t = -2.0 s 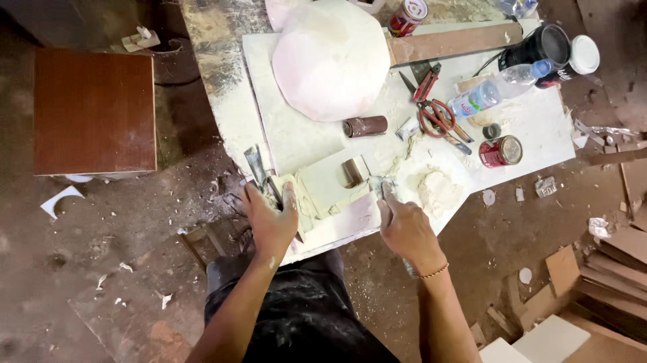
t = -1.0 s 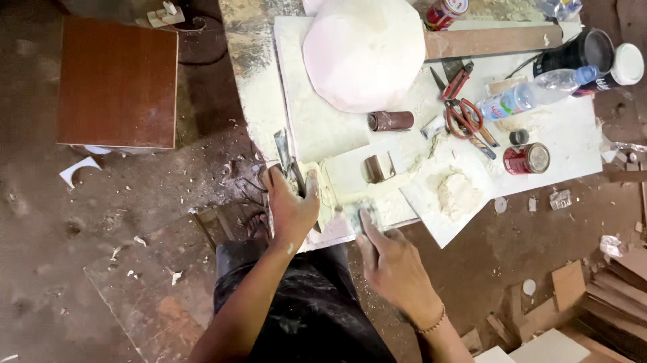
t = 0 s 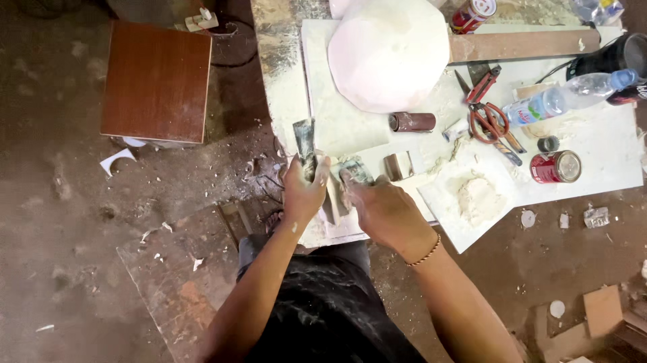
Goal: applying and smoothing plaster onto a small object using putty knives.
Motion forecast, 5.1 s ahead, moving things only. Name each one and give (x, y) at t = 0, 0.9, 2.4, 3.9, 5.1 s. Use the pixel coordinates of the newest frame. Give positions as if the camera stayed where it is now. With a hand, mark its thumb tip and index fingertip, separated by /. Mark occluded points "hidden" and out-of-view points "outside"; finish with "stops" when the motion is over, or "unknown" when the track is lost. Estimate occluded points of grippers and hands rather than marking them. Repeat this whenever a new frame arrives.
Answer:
wide putty knife with green handle: (362, 185) (371, 221) (348, 263) (389, 227) (369, 176)
left hand: (323, 161)/(313, 167) (322, 161)/(317, 164) (313, 167)/(301, 188) (316, 165)/(308, 165) (304, 173)/(305, 166)
right hand: (358, 201)/(352, 200) (367, 242)/(367, 211) (350, 254)/(340, 275) (396, 255)/(372, 241) (377, 207)/(364, 207)

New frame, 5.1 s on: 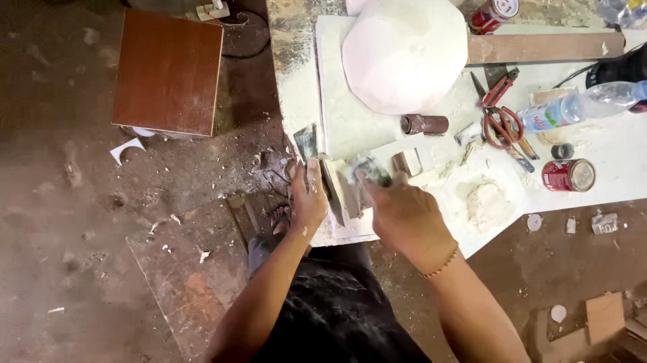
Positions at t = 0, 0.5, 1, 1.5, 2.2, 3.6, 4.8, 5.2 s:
wide putty knife with green handle: (378, 179) (418, 217) (369, 190) (391, 177) (372, 139) (376, 172) (390, 177) (413, 224)
small white model tower with arched opening: (378, 171) (379, 177) (383, 178) (380, 187) (382, 191) (374, 189) (375, 191) (383, 187)
left hand: (312, 172)/(314, 164) (312, 169)/(302, 162) (321, 165)/(317, 166) (321, 163)/(316, 165) (314, 165)/(313, 176) (317, 163)/(313, 168) (321, 166)/(307, 159) (323, 164)/(306, 158)
right hand: (386, 211)/(371, 210) (417, 233)/(406, 197) (381, 203)/(370, 183) (408, 196)/(391, 180) (391, 150)/(372, 147) (394, 184)/(376, 174) (424, 181)/(384, 185) (427, 233)/(405, 231)

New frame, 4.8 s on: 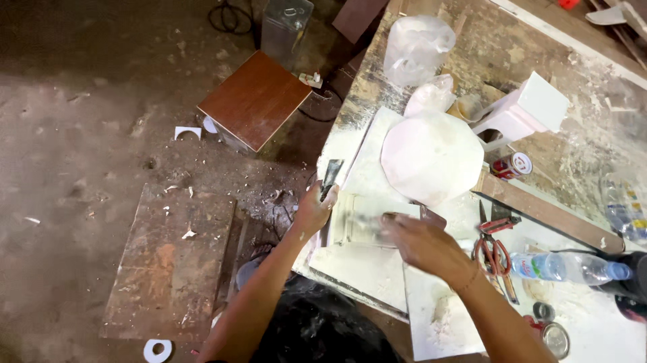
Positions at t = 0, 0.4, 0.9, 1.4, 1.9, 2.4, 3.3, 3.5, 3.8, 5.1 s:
wide putty knife with green handle: (384, 224) (385, 270) (356, 273) (353, 275) (350, 289) (364, 298) (369, 259) (376, 265) (352, 293) (343, 279)
narrow putty knife with wooden handle: (327, 186) (328, 185) (326, 187) (326, 186) (319, 188) (323, 184) (325, 246) (325, 252) (333, 229) (326, 196)
small white model tower with arched opening: (368, 222) (376, 223) (383, 220) (386, 217) (375, 220) (375, 216) (375, 216) (375, 216) (375, 216) (383, 229)
left hand: (337, 186)/(328, 182) (339, 186)/(327, 182) (338, 189)/(337, 189) (338, 188)/(332, 186) (323, 197)/(319, 192) (320, 194)/(324, 189) (328, 257)/(335, 244) (326, 266)/(315, 275) (304, 224)/(313, 227) (337, 220)/(327, 198)
right hand: (409, 240)/(376, 229) (393, 283)/(376, 274) (360, 284)/(360, 271) (350, 274)/(359, 252) (356, 287)/(343, 277) (369, 295)/(367, 284) (372, 295)/(377, 246) (381, 277)/(376, 251) (366, 293)/(366, 290) (337, 291)/(352, 274)

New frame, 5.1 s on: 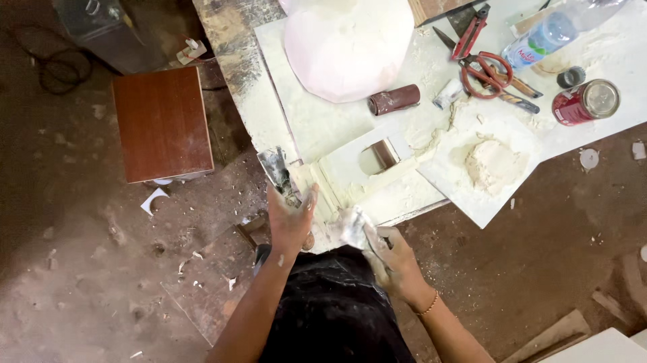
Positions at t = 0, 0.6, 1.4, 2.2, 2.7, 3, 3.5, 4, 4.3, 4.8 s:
wide putty knife with green handle: (366, 236) (369, 229) (387, 210) (380, 264) (359, 240) (354, 228) (359, 238) (356, 249) (363, 231) (364, 226)
small white model tower with arched opening: (358, 171) (353, 172) (346, 175) (355, 175) (357, 172) (356, 174) (347, 173) (345, 177) (346, 176) (353, 183)
left hand: (313, 198)/(287, 184) (314, 184)/(267, 177) (309, 183)/(266, 179) (317, 186)/(285, 163) (319, 188)/(264, 182) (316, 185)/(264, 178) (313, 183)/(265, 175) (310, 184)/(265, 175) (310, 185)/(262, 177) (315, 196)/(276, 178)
right hand: (369, 249)/(369, 226) (381, 243)/(372, 216) (401, 230)/(381, 211) (388, 249)/(364, 274) (362, 247)/(347, 230) (364, 247)/(358, 224) (362, 250)/(356, 226) (356, 254)/(349, 232) (370, 247)/(365, 227) (379, 244)/(371, 232)

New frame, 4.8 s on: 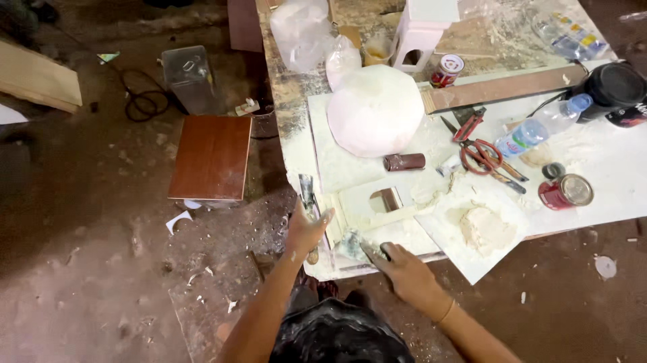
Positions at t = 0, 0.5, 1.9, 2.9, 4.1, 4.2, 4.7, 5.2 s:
wide putty knife with green handle: (368, 249) (384, 230) (381, 236) (403, 251) (363, 287) (362, 287) (341, 285) (355, 284)
left hand: (333, 214)/(304, 199) (327, 211)/(306, 198) (335, 213)/(301, 198) (340, 192)/(306, 192) (342, 200)/(300, 193) stops
right hand: (378, 266)/(372, 255) (393, 237)/(393, 239) (394, 240)/(385, 244) (406, 269)/(381, 243) (361, 286)/(362, 260) (355, 284)/(362, 257) (338, 274)/(330, 285) (352, 288)/(340, 281)

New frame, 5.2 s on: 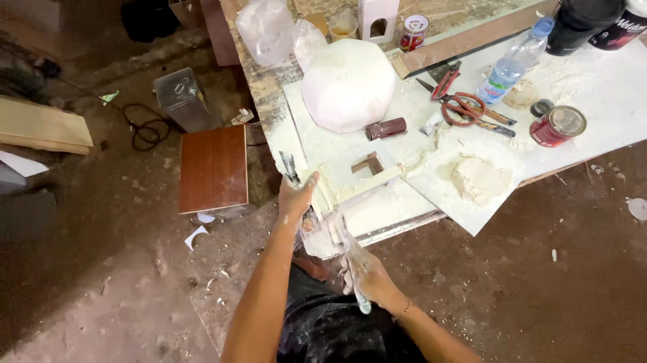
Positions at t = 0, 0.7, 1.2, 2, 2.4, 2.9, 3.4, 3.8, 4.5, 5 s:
wide putty knife with green handle: (349, 254) (330, 251) (355, 254) (378, 216) (353, 191) (341, 175) (339, 133) (342, 179) (347, 183) (340, 177)
left hand: (317, 175)/(282, 179) (319, 175)/(282, 179) (317, 176)/(282, 179) (318, 178)/(293, 180) (302, 173)/(295, 182) (301, 186)/(297, 184) (308, 182)/(303, 186) (311, 186)/(299, 181) stops
right hand: (345, 258)/(334, 255) (328, 248)/(335, 230) (350, 259)/(347, 231) (380, 226)/(374, 210) (348, 191)/(347, 182) (336, 177)/(338, 169) (331, 143)/(331, 115) (354, 184)/(357, 185) (347, 193)/(359, 185) (343, 183)/(348, 182)

